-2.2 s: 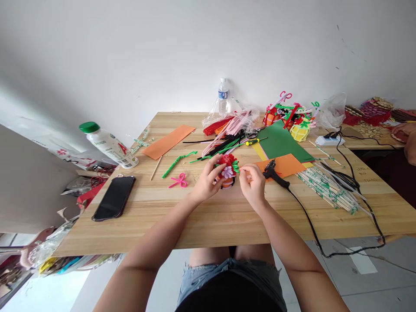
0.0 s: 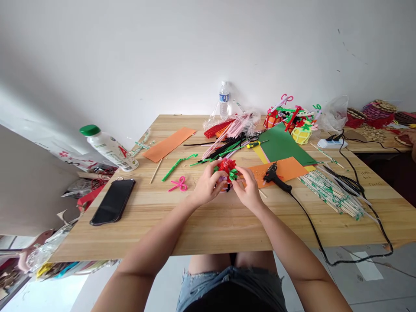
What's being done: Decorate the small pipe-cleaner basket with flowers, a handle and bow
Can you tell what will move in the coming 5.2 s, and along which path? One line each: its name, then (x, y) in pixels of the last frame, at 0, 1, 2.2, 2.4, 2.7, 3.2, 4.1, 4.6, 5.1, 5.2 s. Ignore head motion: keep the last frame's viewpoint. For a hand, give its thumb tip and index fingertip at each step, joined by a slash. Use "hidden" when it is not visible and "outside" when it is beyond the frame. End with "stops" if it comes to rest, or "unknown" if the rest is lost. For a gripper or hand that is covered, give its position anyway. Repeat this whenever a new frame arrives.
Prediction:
left hand: (225, 181)/(228, 175) (220, 180)/(222, 162) (225, 182)/(221, 165) (226, 181)/(222, 168) (225, 180)/(222, 165) (223, 179)/(222, 163) (228, 185)/(229, 175) (227, 184)/(227, 175) (233, 192)/(230, 187) (233, 191)/(230, 186)
right hand: (234, 180)/(233, 167) (241, 178)/(240, 163) (233, 186)/(230, 176) (233, 186)/(229, 175) (239, 183)/(237, 171) (240, 181)/(240, 170) (240, 182)/(236, 185) (238, 187)/(232, 184) (237, 185)/(234, 187) (235, 185)/(232, 188)

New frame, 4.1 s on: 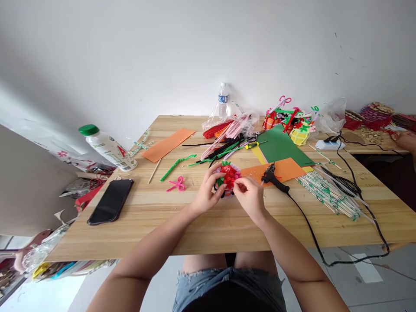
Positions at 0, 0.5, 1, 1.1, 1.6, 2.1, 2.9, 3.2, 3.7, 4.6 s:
black hot glue gun: (272, 177) (272, 177) (272, 177) (272, 177) (272, 177) (272, 177) (271, 174) (271, 171) (289, 161) (252, 189)
left hand: (225, 185)/(227, 175) (224, 184)/(225, 175) (231, 192)/(228, 187) (231, 191)/(228, 187) (230, 191)/(227, 187) (227, 190)/(227, 189) (225, 188)/(225, 188) stops
right hand: (238, 182)/(233, 185) (236, 187)/(230, 184) (235, 185)/(232, 187) (233, 186)/(230, 188) (234, 188)/(229, 190) (234, 190)/(227, 192) (272, 181)/(273, 179) (271, 178)/(274, 178) (287, 164)/(278, 165) (250, 199)/(251, 202)

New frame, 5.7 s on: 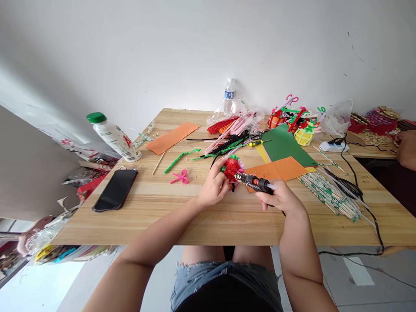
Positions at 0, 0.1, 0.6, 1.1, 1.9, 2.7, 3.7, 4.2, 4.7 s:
black hot glue gun: (257, 184) (257, 184) (258, 184) (257, 188) (276, 166) (272, 172) stops
left hand: (227, 181)/(228, 183) (227, 181)/(228, 183) (227, 181)/(228, 183) (228, 181)/(228, 183) (229, 181)/(229, 184) (232, 183)/(228, 186) (228, 181)/(229, 172) (233, 182)/(234, 170) (233, 182)/(232, 170)
right hand: (256, 194)/(260, 198) (256, 194)/(260, 198) (256, 194)/(256, 196) (256, 198)/(255, 198) (274, 172)/(277, 169) (234, 183)/(230, 183) (240, 177)/(234, 178) stops

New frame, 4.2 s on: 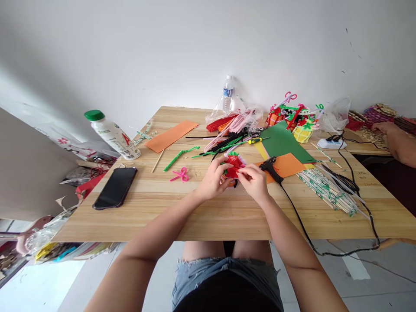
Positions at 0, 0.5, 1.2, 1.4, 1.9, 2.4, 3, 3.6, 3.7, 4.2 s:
right hand: (240, 172)/(236, 173) (240, 172)/(236, 174) (240, 177)/(236, 173) (242, 176)/(240, 175) (241, 173)/(237, 174) (241, 173)/(239, 174) (241, 174)/(245, 168) (240, 174)/(246, 164) stops

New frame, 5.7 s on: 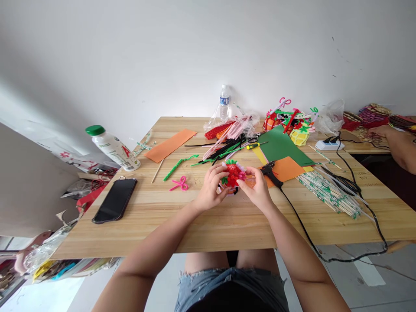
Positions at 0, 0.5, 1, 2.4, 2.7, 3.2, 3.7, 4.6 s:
left hand: (230, 187)/(231, 175) (227, 187)/(230, 178) (228, 187)/(230, 178) (224, 177)/(226, 177) (224, 176)/(227, 176) (222, 177)/(224, 175) (226, 196)/(222, 164) (221, 190)/(228, 177)
right hand: (238, 180)/(245, 169) (238, 180)/(245, 169) (238, 180)/(245, 169) (237, 180)/(238, 174) (238, 180)/(239, 174) (237, 182)/(238, 174) (233, 189)/(236, 167) (235, 188)/(235, 176)

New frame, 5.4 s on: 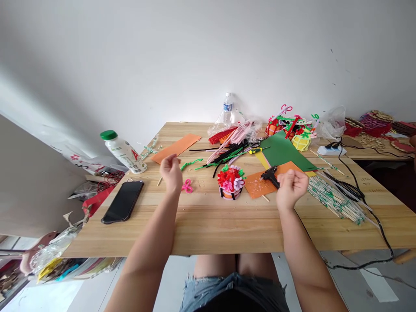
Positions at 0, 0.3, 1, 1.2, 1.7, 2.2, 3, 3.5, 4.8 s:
bent green pipe cleaner: (186, 165) (186, 165) (164, 151) (168, 149) (253, 208) (250, 204) (255, 204) (254, 202) (253, 174)
left hand: (176, 158)/(177, 155) (166, 163)/(168, 161) (171, 158)/(173, 162) (183, 161)/(183, 163) (242, 213)/(240, 216) (231, 194)/(230, 197) (241, 208)/(235, 212) (237, 197)/(233, 204) (228, 169)/(233, 169)
right hand: (291, 171)/(291, 173) (286, 167)/(281, 173) (272, 170)/(271, 171) (273, 177)/(271, 173) (243, 192)/(238, 201) (234, 203)/(234, 203) (239, 203)/(239, 203) (239, 197)/(238, 199) (233, 167)/(232, 168)

